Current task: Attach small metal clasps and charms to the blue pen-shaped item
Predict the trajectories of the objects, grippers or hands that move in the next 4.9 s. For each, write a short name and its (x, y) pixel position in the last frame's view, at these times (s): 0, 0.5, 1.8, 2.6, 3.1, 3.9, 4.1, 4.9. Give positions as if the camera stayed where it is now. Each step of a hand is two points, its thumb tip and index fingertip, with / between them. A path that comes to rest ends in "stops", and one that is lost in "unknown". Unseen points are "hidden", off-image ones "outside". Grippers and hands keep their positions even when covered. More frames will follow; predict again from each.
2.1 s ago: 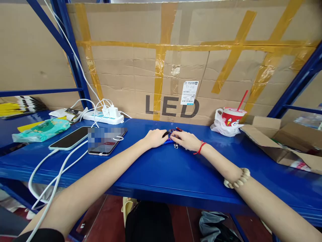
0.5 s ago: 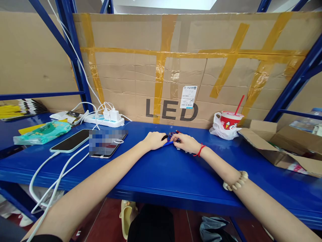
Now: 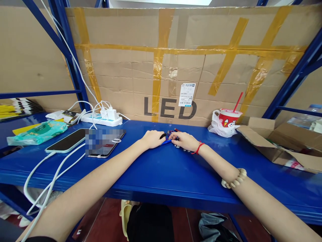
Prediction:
left hand: (166, 137)/(162, 140) (166, 137)/(162, 140) (167, 136)/(164, 137) (168, 137)/(166, 136) (168, 137)/(167, 134) (168, 137)/(166, 136) (168, 137)/(166, 136) (168, 137)/(164, 138)
right hand: (173, 141)/(170, 140) (173, 139)/(171, 138) (168, 135)/(166, 134) (167, 135)/(167, 134) (168, 134)/(168, 134) (168, 134)/(167, 134) (168, 135)/(167, 134) (167, 138)/(167, 138)

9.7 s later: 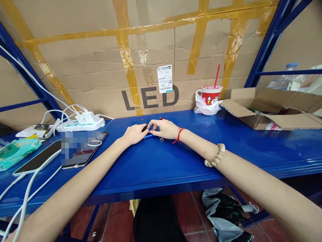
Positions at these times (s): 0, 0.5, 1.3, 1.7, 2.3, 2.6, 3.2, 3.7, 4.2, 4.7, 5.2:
blue pen-shaped item: (148, 136) (148, 136) (148, 136) (148, 136) (148, 136) (151, 133) (157, 126) (154, 129) (153, 127) stops
right hand: (152, 132)/(149, 129) (152, 132)/(149, 129) (153, 131)/(150, 129) (151, 131)/(148, 128) (150, 126)/(150, 128) (147, 134)/(148, 129) (155, 127)/(154, 125) (155, 126)/(160, 130) (154, 127)/(157, 128) (150, 132)/(153, 131) (155, 130)/(155, 131)

